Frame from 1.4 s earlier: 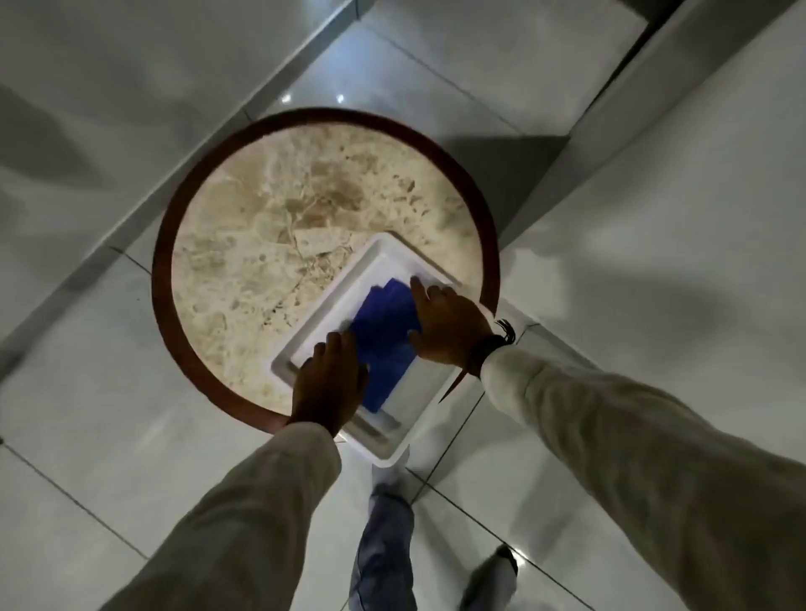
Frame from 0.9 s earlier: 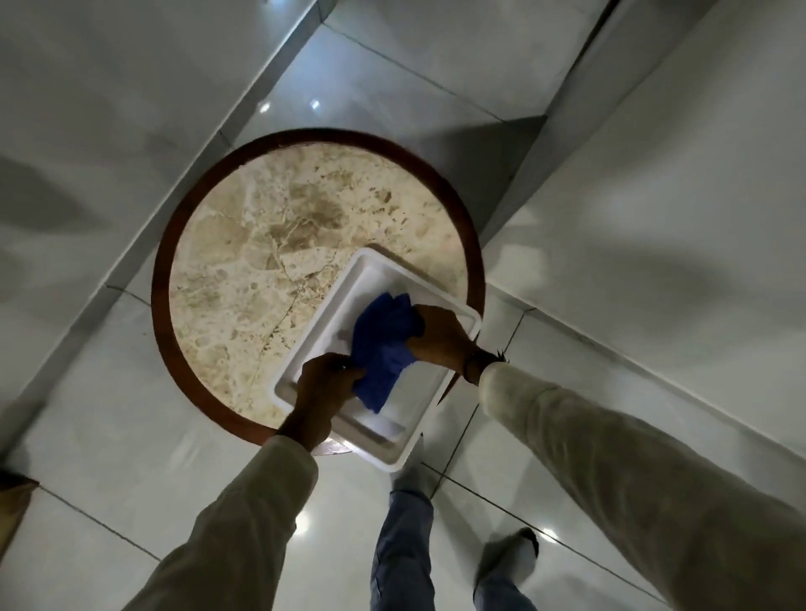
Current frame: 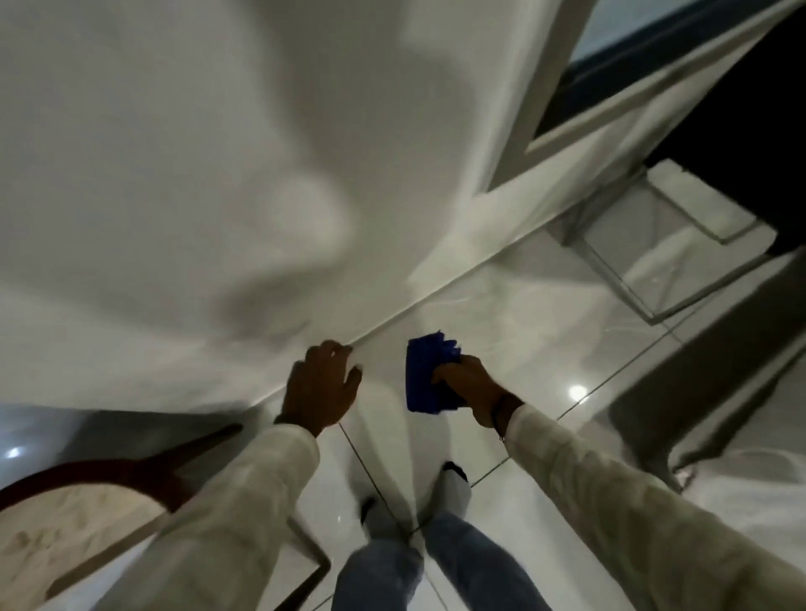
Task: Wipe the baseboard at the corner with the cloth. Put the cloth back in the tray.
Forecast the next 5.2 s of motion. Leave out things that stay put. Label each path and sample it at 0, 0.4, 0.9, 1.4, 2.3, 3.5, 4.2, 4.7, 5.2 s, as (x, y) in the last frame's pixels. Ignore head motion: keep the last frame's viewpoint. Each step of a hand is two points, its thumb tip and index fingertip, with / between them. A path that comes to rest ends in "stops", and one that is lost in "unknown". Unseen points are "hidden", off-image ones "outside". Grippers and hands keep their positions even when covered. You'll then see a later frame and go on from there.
blue cloth: (431, 373) (412, 363) (380, 341) (387, 331) (355, 353) (358, 349) (406, 342) (353, 361) (143, 589)
left hand: (357, 369)/(347, 356) (380, 343)/(383, 318) (378, 330)/(398, 313) unknown
right hand: (436, 381)/(433, 372) (413, 368)/(416, 361) (374, 347)/(378, 338) (384, 337)/(383, 333) (358, 357)/(357, 356) (357, 354)/(359, 352) (409, 354)/(402, 340) (388, 351)/(373, 344) (173, 522)/(178, 518)

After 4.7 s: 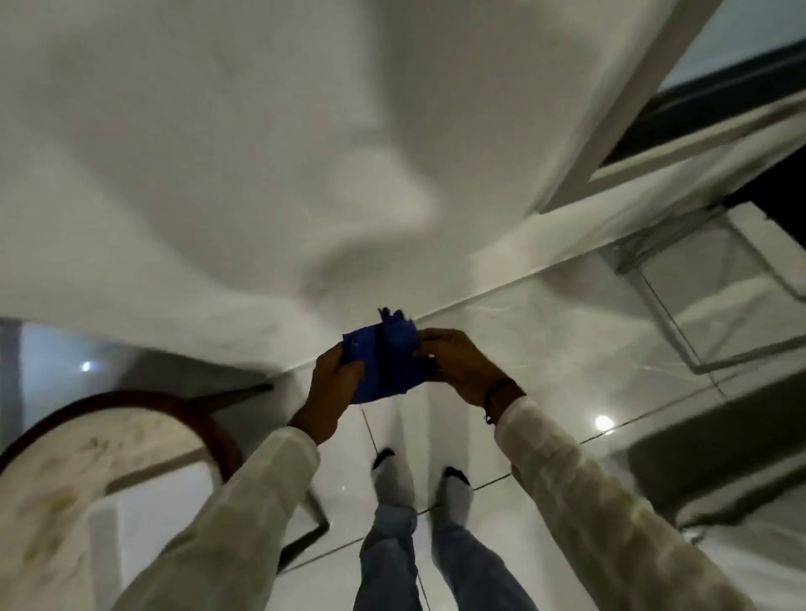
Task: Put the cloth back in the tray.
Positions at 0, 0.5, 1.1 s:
blue cloth: (385, 358) (186, 506) (152, 569)
left hand: (355, 375)/(369, 356) (171, 567)/(178, 547) outside
right hand: (418, 356)/(405, 346) (216, 460)/(220, 457) (156, 516)/(154, 510)

